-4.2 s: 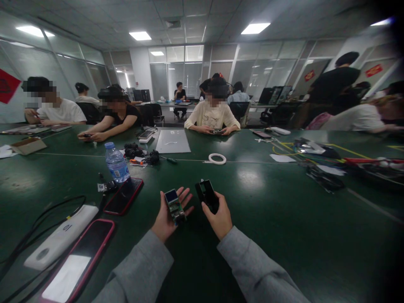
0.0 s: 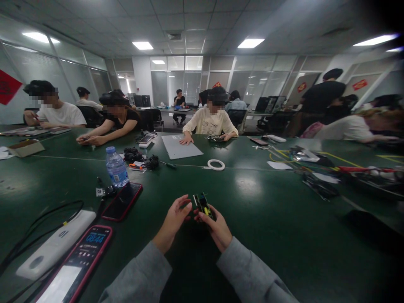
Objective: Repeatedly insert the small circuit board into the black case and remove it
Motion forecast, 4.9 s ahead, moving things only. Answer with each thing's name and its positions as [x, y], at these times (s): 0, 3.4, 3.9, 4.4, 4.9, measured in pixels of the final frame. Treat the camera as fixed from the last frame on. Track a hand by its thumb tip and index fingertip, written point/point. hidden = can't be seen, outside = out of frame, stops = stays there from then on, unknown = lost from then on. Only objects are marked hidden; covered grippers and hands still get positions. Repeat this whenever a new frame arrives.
small green circuit board with screen: [203, 207] hidden hidden hidden [294, 205]
black plastic case: [372, 229] hidden hidden hidden [301, 210]
left hand: [190, 205]/[189, 196] [192, 210]/[196, 209] [192, 210]/[196, 210] [192, 211]/[196, 210] [195, 213]/[196, 208]

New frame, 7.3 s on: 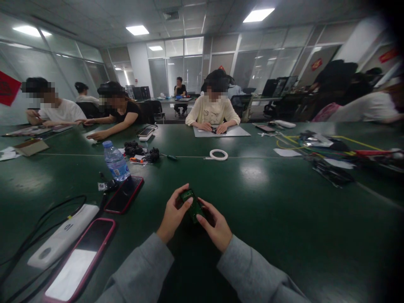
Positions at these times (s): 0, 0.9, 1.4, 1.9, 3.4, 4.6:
left hand: [191, 200]/[186, 185] [198, 205]/[188, 187] [198, 204]/[197, 195] [193, 203]/[195, 200] [195, 209]/[191, 193] [196, 209]/[191, 197]
right hand: [199, 216]/[199, 199] [202, 211]/[204, 195] [205, 213]/[202, 202] [203, 216]/[194, 209] [205, 210]/[211, 205] [204, 211]/[213, 206]

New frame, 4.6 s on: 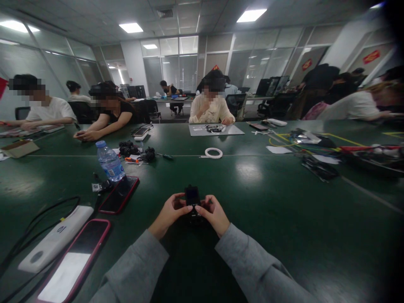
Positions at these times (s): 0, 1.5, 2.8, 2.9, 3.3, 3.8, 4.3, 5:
small green circuit board with screen: [193, 203] hidden hidden hidden hidden hidden [193, 207] [181, 207]
black plastic case: [193, 205] [190, 206] [190, 207] [190, 207] [191, 207] [191, 207] [193, 209] [181, 209]
left hand: [190, 207]/[186, 194] [192, 208]/[188, 196] [191, 209]/[187, 196] [190, 208]/[187, 196] [190, 210]/[188, 196] [190, 207]/[187, 196] [177, 193]/[191, 197] [167, 195]/[188, 200]
right hand: [198, 208]/[207, 203] [195, 212]/[205, 205] [195, 212]/[203, 204] [195, 213]/[204, 204] [196, 211]/[204, 204] [196, 211]/[205, 204] [197, 210]/[204, 204] [189, 216]/[195, 203]

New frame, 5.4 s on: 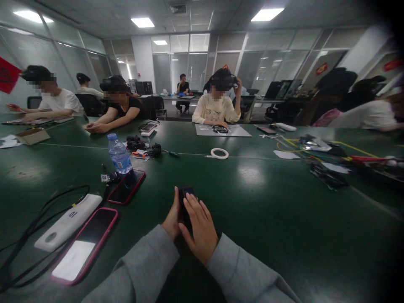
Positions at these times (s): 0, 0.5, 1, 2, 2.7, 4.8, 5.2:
black plastic case: [187, 205] [188, 207] [192, 205] [204, 195] [205, 199] hidden hidden
left hand: [177, 189]/[197, 198] [177, 189]/[198, 196] [176, 188]/[196, 193] [174, 187]/[187, 187] [172, 186]/[185, 185] [170, 186]/[185, 186] [173, 186]/[189, 187]
right hand: [183, 225]/[187, 201] [185, 221]/[194, 197] [193, 213]/[200, 195] [209, 200]/[210, 189] [212, 199]/[210, 194] unknown

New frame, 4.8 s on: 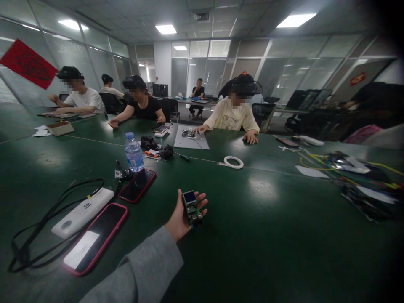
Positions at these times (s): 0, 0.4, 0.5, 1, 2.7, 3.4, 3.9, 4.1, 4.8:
small green circuit board with screen: [193, 208] [197, 209] [197, 208] [203, 205] hidden hidden hidden hidden [204, 206]
left hand: [182, 191]/[197, 193] [184, 191]/[200, 195] [184, 191]/[202, 197] [180, 187]/[201, 189] [194, 194]/[207, 195] [194, 195]/[206, 195] [194, 196]/[206, 195] [195, 195]/[206, 195] [204, 206]/[203, 197]

